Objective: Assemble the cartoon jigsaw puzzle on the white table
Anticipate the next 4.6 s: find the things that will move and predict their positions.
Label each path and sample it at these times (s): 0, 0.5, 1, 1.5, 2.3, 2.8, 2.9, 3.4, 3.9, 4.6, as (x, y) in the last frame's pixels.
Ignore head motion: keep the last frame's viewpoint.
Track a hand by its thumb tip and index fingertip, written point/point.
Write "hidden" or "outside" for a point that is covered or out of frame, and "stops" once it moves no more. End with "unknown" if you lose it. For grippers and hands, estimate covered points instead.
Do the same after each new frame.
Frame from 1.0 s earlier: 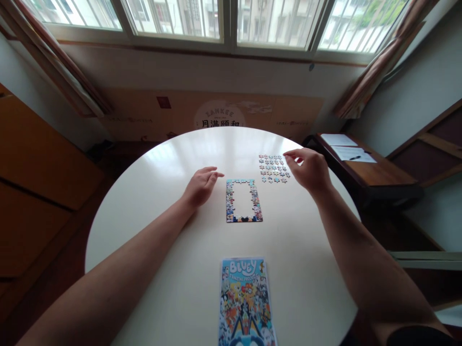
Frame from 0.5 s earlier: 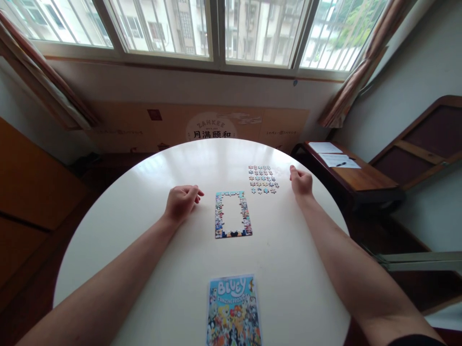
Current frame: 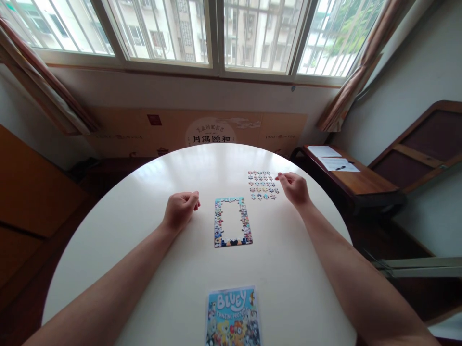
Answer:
light blue jigsaw piece: (266, 196) (269, 195) (275, 212) (273, 209) (271, 214) (275, 214) (274, 216) (267, 223) (262, 219) (244, 228)
left hand: (198, 193)/(198, 209) (199, 192)/(200, 208) (202, 190)/(202, 205) (201, 191)/(202, 207) (202, 192)/(202, 208) (203, 189)/(204, 202) (203, 190)/(203, 202) (201, 192)/(201, 208) (202, 192)/(201, 209) (231, 231)/(235, 202)
right hand: (279, 174)/(276, 181) (272, 198)/(268, 195) (274, 212)/(279, 208) (275, 200)/(278, 203) (274, 217)/(276, 216) (272, 215)/(281, 211) (272, 216)/(279, 212) (269, 223)/(273, 221) (267, 221)/(267, 220) (250, 229)/(249, 228)

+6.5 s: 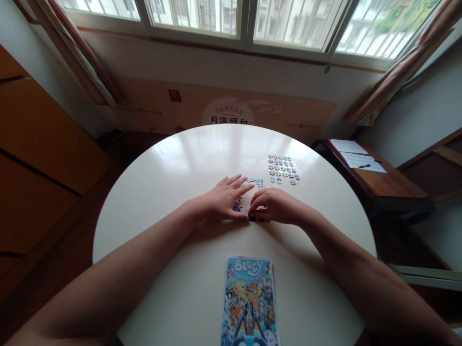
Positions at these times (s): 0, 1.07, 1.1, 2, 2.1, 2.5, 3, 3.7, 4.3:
right hand: (252, 216)/(251, 219) (267, 197)/(260, 201) (268, 197)/(260, 200) (311, 164)/(306, 160) (311, 164)/(306, 160) (310, 162)/(303, 160) (278, 175)/(272, 173) (294, 169)/(288, 158) (300, 162)/(294, 156)

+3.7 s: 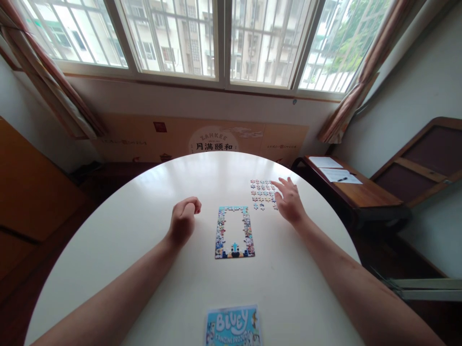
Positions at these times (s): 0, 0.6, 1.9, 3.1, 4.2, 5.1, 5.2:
dark multicolored jigsaw piece: (270, 193) (270, 193) (270, 193) (270, 194) (241, 189) (237, 227) (237, 227)
left hand: (195, 209)/(194, 215) (194, 216)/(198, 217) (198, 207)/(189, 212) (199, 206)/(188, 212) (224, 212)/(219, 215) (234, 228)/(233, 230) (233, 229)/(232, 232)
right hand: (277, 193)/(271, 183) (281, 186)/(276, 181) (273, 185)/(268, 184) (271, 197)/(270, 194) (239, 195)/(239, 178) (243, 227)/(240, 225) (243, 226)/(242, 229)

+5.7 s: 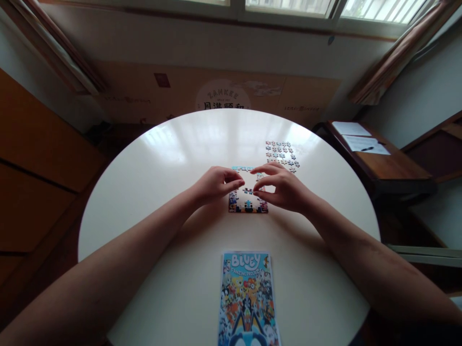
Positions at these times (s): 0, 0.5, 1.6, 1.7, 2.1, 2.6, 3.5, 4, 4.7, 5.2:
left hand: (244, 184)/(242, 188) (245, 191)/(247, 181) (245, 197)/(247, 175) (245, 197)/(247, 175) (243, 196)/(245, 175) (243, 189)/(243, 175) (210, 153)/(212, 165) (207, 154)/(209, 166) stops
right hand: (255, 192)/(255, 195) (254, 198)/(253, 200) (254, 201)/(253, 205) (254, 201)/(252, 205) (254, 200)/(253, 205) (252, 199)/(250, 203) (283, 156)/(277, 152) (312, 139)/(306, 141) (282, 165)/(277, 161) (281, 166)/(275, 162)

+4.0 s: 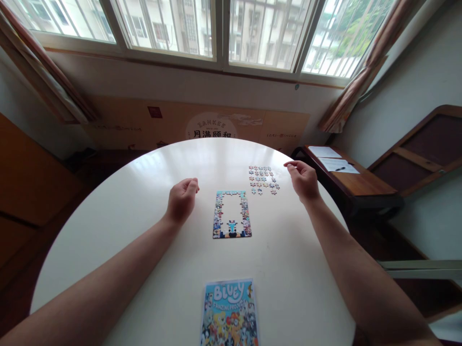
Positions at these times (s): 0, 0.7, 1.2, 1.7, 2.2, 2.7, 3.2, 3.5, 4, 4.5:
left hand: (195, 182)/(196, 193) (195, 181)/(195, 193) (195, 181)/(194, 194) (183, 179)/(194, 194) (191, 184)/(198, 192) (194, 189)/(198, 194) (186, 193)/(189, 190) stops
right hand: (288, 166)/(283, 167) (265, 189)/(261, 185) (264, 190)/(259, 186) (258, 193)/(254, 186) (260, 193)/(257, 188) (265, 187)/(256, 180) (310, 165)/(309, 152) (299, 175)/(300, 161) (289, 181)/(280, 174) (289, 182)/(281, 179)

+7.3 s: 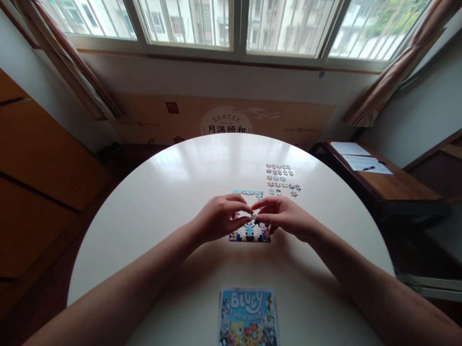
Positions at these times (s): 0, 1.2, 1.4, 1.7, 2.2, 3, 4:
blue and white jigsaw piece: (254, 216) (256, 229) (256, 232) (255, 233) (255, 233) stops
left hand: (251, 219)/(254, 217) (251, 226)/(250, 227) (251, 233)/(251, 231) (251, 235)/(252, 232) (252, 234)/(251, 232) (251, 235)/(252, 231) (248, 232)/(254, 237)
right hand: (253, 218)/(250, 213) (265, 230)/(262, 232) (265, 234)/(261, 237) (261, 237)/(258, 238) (263, 238)/(257, 239) (276, 224)/(262, 232) (274, 232)/(258, 238)

